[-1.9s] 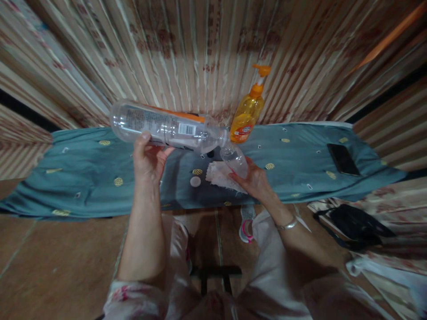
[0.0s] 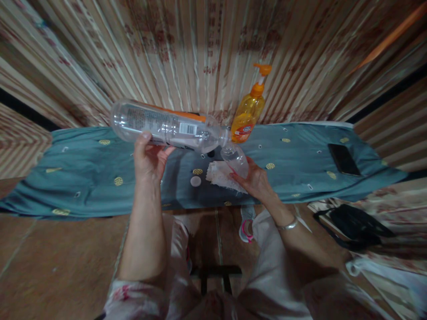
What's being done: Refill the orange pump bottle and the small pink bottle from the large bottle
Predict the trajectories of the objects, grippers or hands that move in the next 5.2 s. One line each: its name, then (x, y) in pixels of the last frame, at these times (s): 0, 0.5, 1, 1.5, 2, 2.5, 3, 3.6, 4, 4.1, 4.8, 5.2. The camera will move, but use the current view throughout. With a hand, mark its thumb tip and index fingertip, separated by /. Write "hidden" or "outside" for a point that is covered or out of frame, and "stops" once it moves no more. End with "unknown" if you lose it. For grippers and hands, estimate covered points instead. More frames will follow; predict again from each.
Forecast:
large clear bottle with orange label: (168, 126) (169, 126) (168, 126) (169, 126) (170, 125) (175, 128) (182, 131) (179, 129) (180, 119) (182, 120) (177, 124) (171, 121)
left hand: (151, 132)/(150, 131) (151, 132)/(150, 130) (151, 132)/(151, 132) (151, 132)/(151, 125) (152, 130)/(152, 130) (156, 127)/(156, 129) (161, 131)/(162, 133) (154, 128)/(159, 131) (153, 116)/(159, 123) (157, 117)/(163, 123) (156, 121)/(159, 122) (152, 119)/(151, 114)
right hand: (229, 172)/(240, 158) (229, 173)/(240, 158) (229, 172)/(240, 157) (229, 172)/(240, 157) (230, 172)/(240, 158) (232, 172)/(239, 157) (232, 174)/(240, 160) (227, 171)/(236, 157) (229, 171)/(237, 157) (229, 170)/(237, 158) (226, 172)/(234, 160) (224, 173)/(230, 160)

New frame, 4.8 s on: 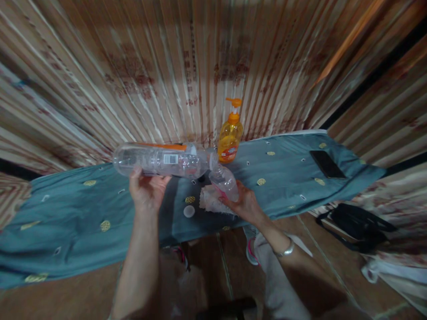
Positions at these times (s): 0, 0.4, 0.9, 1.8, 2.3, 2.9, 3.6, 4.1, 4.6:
large clear bottle with orange label: (163, 161) (157, 161) (153, 161) stops
left hand: (141, 164)/(144, 162) (136, 164)/(135, 158) (135, 165)/(130, 153) (133, 166)/(129, 148) (134, 167)/(131, 151) stops

